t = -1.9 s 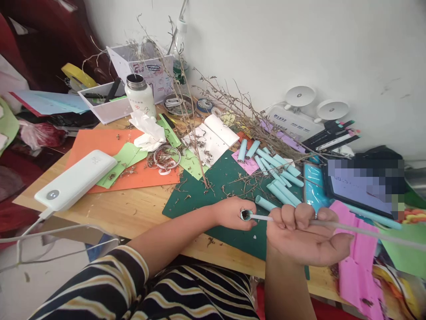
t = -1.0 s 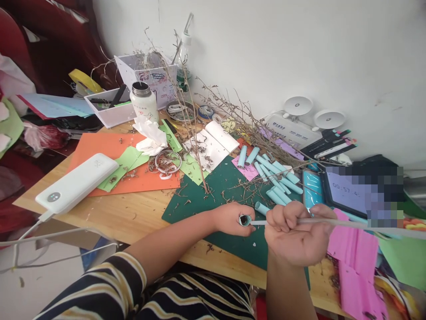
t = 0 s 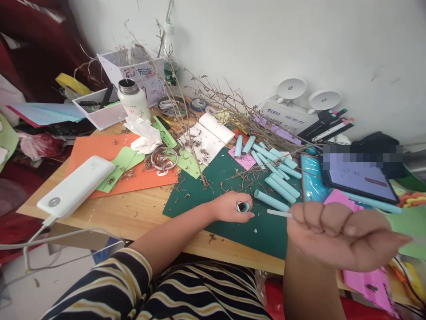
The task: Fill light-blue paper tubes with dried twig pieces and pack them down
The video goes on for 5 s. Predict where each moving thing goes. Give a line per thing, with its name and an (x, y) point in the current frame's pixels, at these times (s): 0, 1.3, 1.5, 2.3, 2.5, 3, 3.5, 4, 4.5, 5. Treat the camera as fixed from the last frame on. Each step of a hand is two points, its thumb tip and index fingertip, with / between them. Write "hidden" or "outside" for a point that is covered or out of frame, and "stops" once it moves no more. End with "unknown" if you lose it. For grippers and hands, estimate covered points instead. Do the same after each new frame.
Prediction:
long translucent glue stick: (349, 230) (329, 222) (327, 223) (322, 222) (317, 222) (329, 213) (301, 146) (316, 200) (400, 249) (340, 201)
right hand: (400, 234)/(345, 241) (265, 210)/(258, 209) (269, 208)/(262, 209) (271, 213)/(265, 214) (259, 212)/(254, 215) (272, 208)/(264, 207) (274, 170)/(280, 152) (300, 215)/(325, 197) (382, 240)/outside (361, 198)/(367, 199)

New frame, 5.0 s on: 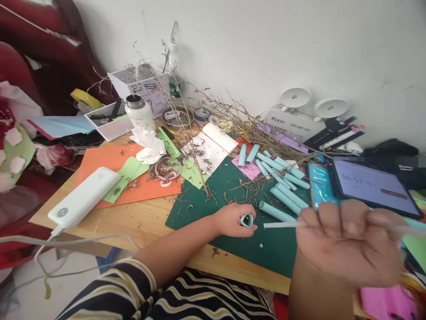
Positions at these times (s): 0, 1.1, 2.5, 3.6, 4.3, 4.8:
long translucent glue stick: (346, 227) (306, 225) (315, 242) (301, 226) (331, 235) (325, 227)
right hand: (370, 225)/(375, 228) (358, 240)/(309, 238) (322, 245)/(292, 247) (296, 232)/(289, 247) (309, 226)/(298, 240) (289, 213)/(285, 231)

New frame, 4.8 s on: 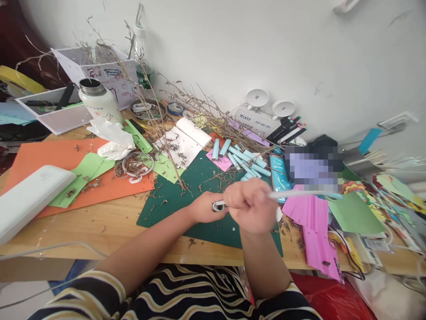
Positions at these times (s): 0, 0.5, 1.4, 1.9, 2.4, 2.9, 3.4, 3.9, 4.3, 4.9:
long translucent glue stick: (273, 196) (290, 216) (264, 196) (294, 220) (276, 205) (292, 214) (277, 211) (261, 198) (246, 177) (237, 174)
right hand: (247, 189)/(246, 206) (254, 197)/(249, 215) (269, 195)/(263, 212) (323, 214)/(306, 230) (273, 198)/(264, 214) (288, 205)/(277, 221) (273, 201)/(263, 217) (257, 192)/(250, 207) (225, 191)/(218, 194) (296, 168)/(297, 162)

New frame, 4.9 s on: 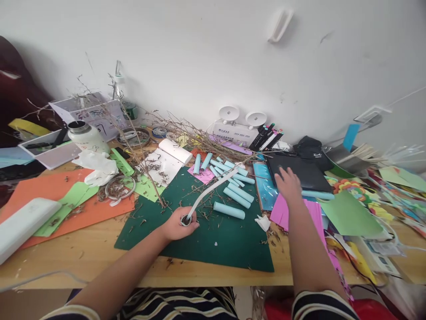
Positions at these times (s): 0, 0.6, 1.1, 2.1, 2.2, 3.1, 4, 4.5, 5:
long translucent glue stick: (210, 188) (211, 188) (171, 226) (221, 211) (219, 212) (220, 212) (216, 205) (232, 207) (207, 186)
left hand: (197, 225)/(190, 225) (198, 224)/(191, 225) (200, 228)/(195, 227) (197, 228)/(193, 225) (197, 228)/(194, 225) (197, 229)/(199, 226) (198, 229)/(197, 226) (198, 227)/(195, 225) (195, 228)/(193, 226)
right hand: (273, 175)/(275, 168) (229, 216)/(223, 200) (184, 227)/(183, 217) (195, 221)/(187, 220) (194, 222)/(187, 221) (192, 221)/(186, 221) (189, 221)/(184, 221) (195, 218)/(189, 216) (190, 215)/(186, 207)

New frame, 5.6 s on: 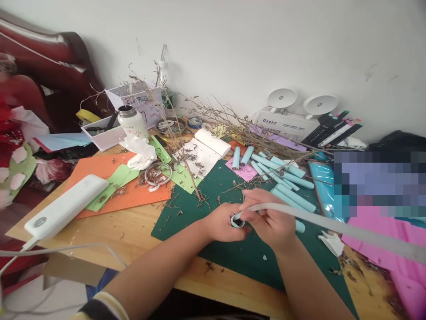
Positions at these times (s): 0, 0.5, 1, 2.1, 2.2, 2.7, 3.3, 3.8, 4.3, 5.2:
long translucent glue stick: (313, 218) (279, 192) hidden (324, 224) (291, 204) (286, 209) (284, 220) (283, 209) (272, 185) (283, 220)
right hand: (244, 215)/(240, 197) (261, 222)/(243, 220) unknown

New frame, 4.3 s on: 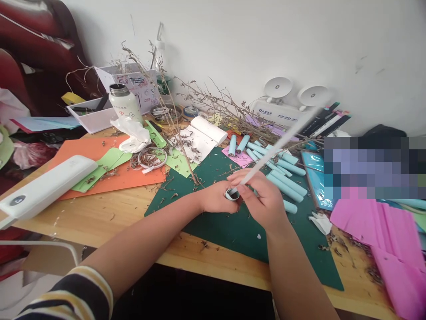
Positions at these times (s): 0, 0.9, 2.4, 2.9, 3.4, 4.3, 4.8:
long translucent glue stick: (272, 153) (282, 184) (274, 157) (275, 151) (280, 163) (295, 185) (280, 173)
left hand: (234, 208)/(234, 206) (234, 208)/(236, 204) (239, 208)/(246, 204) (240, 207)/(239, 205) (238, 208)/(234, 203) stops
right hand: (243, 187)/(233, 188) (249, 188)/(237, 189) (243, 192)/(235, 194) (245, 192)/(235, 193) (245, 188)/(237, 191) (275, 190)/(259, 190) (253, 188)/(241, 188)

